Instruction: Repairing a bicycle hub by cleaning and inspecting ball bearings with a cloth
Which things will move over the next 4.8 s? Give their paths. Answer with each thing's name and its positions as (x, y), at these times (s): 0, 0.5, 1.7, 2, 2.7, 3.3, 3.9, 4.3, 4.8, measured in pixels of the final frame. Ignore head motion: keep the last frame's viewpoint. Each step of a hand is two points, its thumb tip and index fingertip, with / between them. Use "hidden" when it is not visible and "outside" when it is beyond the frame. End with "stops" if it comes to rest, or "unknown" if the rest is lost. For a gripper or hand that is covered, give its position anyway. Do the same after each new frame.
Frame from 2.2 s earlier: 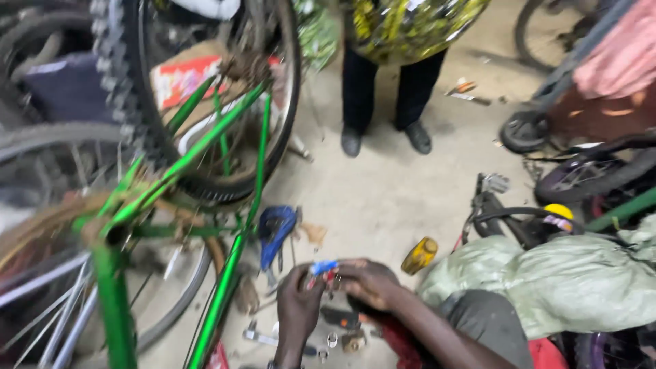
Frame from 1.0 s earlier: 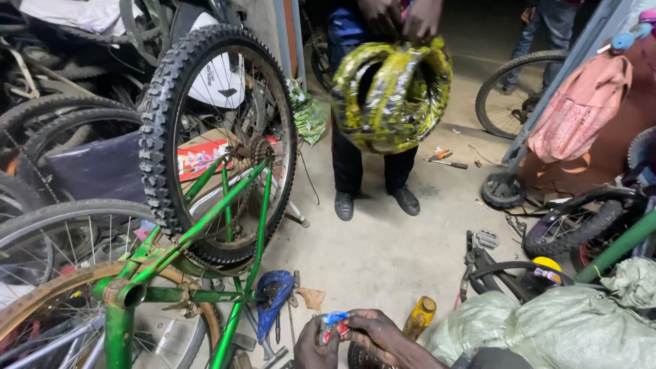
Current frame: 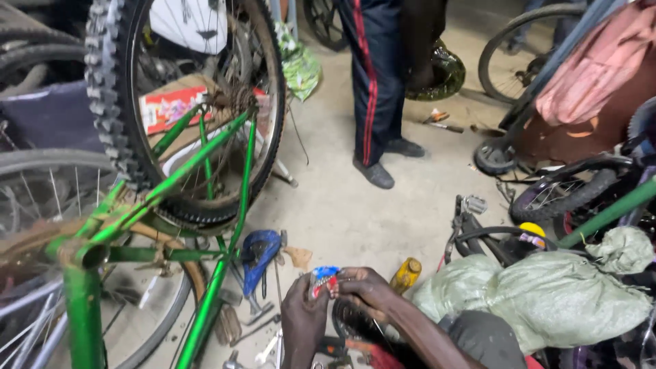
small blue and red plastic packet: (325, 280) (329, 280) (291, 257) (289, 259) (287, 258) (285, 258) (306, 268) (310, 258) (319, 270)
left hand: (325, 290)/(314, 278) (328, 293)/(315, 277) (292, 265)/(290, 256) (288, 267)/(287, 259) (287, 266)/(285, 260) (287, 263)/(284, 261) (305, 272)/(304, 270) (289, 271)/(278, 265) (241, 272)/(235, 261)
right hand: (338, 288)/(334, 284) (339, 285)/(334, 282) (362, 252)/(334, 246) (363, 255)/(332, 246) (360, 261)/(329, 247) (360, 253)/(333, 247) (321, 272)/(322, 271) (318, 266)/(318, 262) (327, 270)/(326, 269)

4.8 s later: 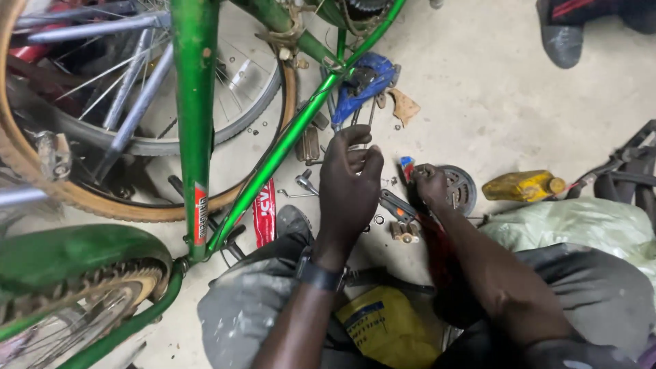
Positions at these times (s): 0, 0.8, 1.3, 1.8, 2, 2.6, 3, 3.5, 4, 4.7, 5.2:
handful of steel ball bearings: hidden hidden hidden hidden hidden hidden (516, 208) (494, 195) hidden hidden hidden
round metal bearing cup: hidden hidden hidden hidden (391, 183) (520, 231) (521, 195) (472, 171) (448, 192) (513, 201) (516, 203)
left hand: (377, 150)/(367, 130) (358, 150)/(363, 137) (355, 234)/(356, 208) (371, 156)/(370, 146) (374, 171)/(369, 153) (479, 228)/(481, 187) (478, 200)/(475, 161) (442, 190)/(442, 163) (430, 200)/(428, 169) (483, 208)/(483, 175) (483, 209)/(491, 178)
right hand: (416, 172)/(414, 170) (391, 206)/(387, 201) (377, 213)/(376, 206) (368, 214)/(371, 202) (380, 197)/(386, 184) (511, 195)/(499, 216) (534, 196)/(501, 184) (501, 187)/(483, 181) (484, 205)/(468, 197) (499, 190)/(497, 192) (492, 195)/(495, 197)

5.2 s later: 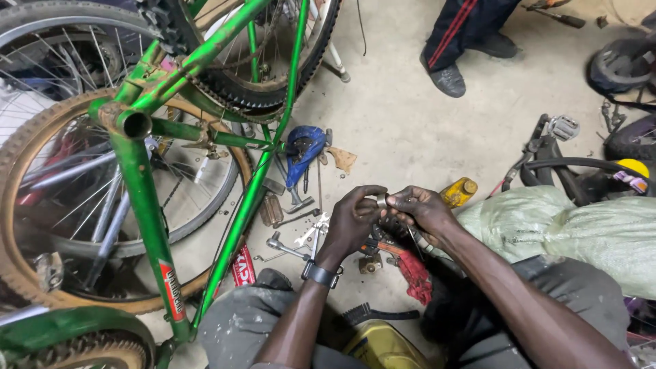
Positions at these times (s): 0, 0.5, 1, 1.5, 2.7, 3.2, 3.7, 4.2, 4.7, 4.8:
left hand: (382, 213)/(381, 189) (383, 212)/(381, 186) (381, 213)/(377, 186) (373, 214)/(366, 186) (377, 222)/(374, 197) (377, 222)/(375, 196) (378, 221)/(374, 195) (378, 224)/(375, 199) (375, 221)/(368, 195) (373, 219)/(367, 195)
right hand: (391, 202)/(395, 202) (393, 202)/(395, 198) (407, 197)/(395, 193) (401, 197)/(388, 196) (392, 209)/(386, 203) (393, 209)/(388, 203) (388, 209)/(387, 205) (386, 212)/(386, 209) (399, 206)/(388, 200) (397, 205)/(388, 199)

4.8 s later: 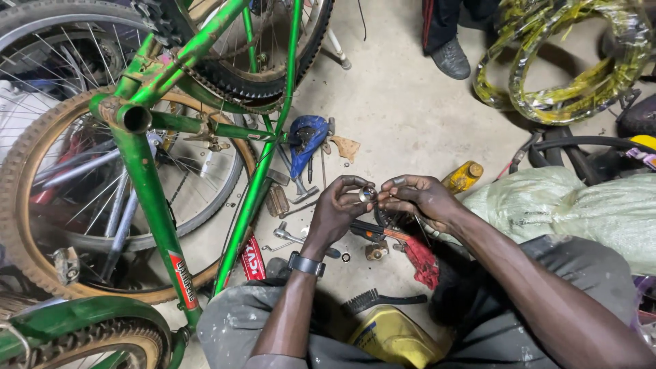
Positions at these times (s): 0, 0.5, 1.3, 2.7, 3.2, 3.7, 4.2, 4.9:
right hand: (395, 191)/(386, 186) (387, 189)/(380, 190) (384, 201)/(386, 193) (388, 198)/(379, 190) (387, 192)/(385, 188) (386, 199)/(385, 191) (386, 200)/(387, 192) (396, 194)/(388, 184)

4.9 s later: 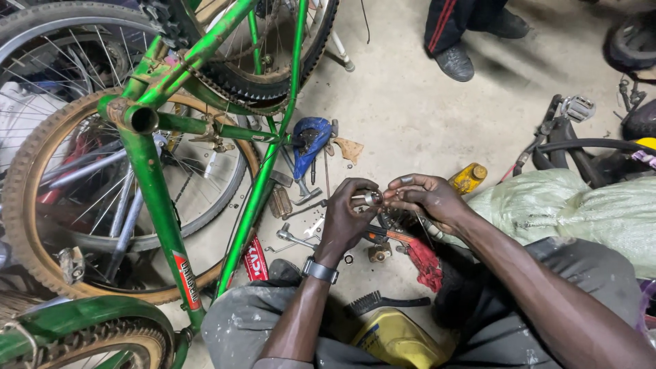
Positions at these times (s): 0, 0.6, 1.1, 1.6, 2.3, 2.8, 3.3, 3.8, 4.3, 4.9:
round metal bearing cup: (373, 198) (376, 195) (378, 196) (378, 198) (380, 199) (366, 192) (363, 191) (363, 189) (359, 189) (366, 196)
left hand: (379, 210)/(374, 185) (379, 209)/(376, 184) (376, 211)/(377, 186) (379, 212)/(380, 184) (383, 215)/(384, 188) (368, 207)/(364, 182) (368, 201)/(357, 180) (371, 201)/(356, 177) (360, 190)/(355, 172) (370, 212)/(365, 187)
right hand: (401, 196)/(393, 186) (394, 193)/(392, 188) (393, 196)/(391, 190) (394, 199)/(395, 192) (392, 200)/(392, 191) (392, 185)/(388, 189) (396, 191)/(391, 188) (394, 191)/(387, 186) (391, 190)/(389, 181) (383, 196)/(384, 191)

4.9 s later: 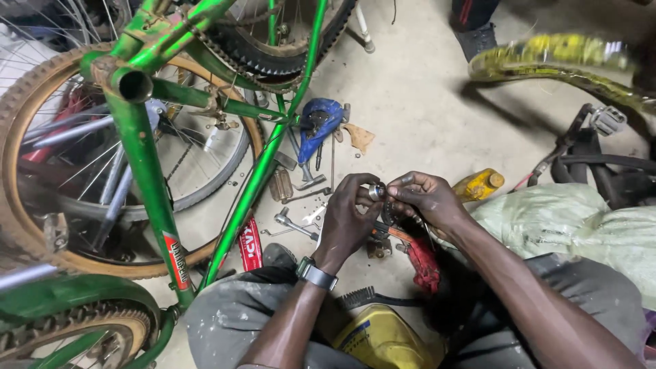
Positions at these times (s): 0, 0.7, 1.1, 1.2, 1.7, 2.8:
left hand: (378, 208)/(376, 181) (383, 211)/(381, 185) (381, 209)/(373, 183) (381, 208)/(371, 181) (381, 212)/(378, 184) (372, 212)/(364, 188)
right hand: (393, 191)/(395, 187) (393, 195)/(396, 189) (408, 189)/(400, 180) (409, 191)/(397, 180) (404, 188)/(396, 184) (405, 194)/(395, 192)

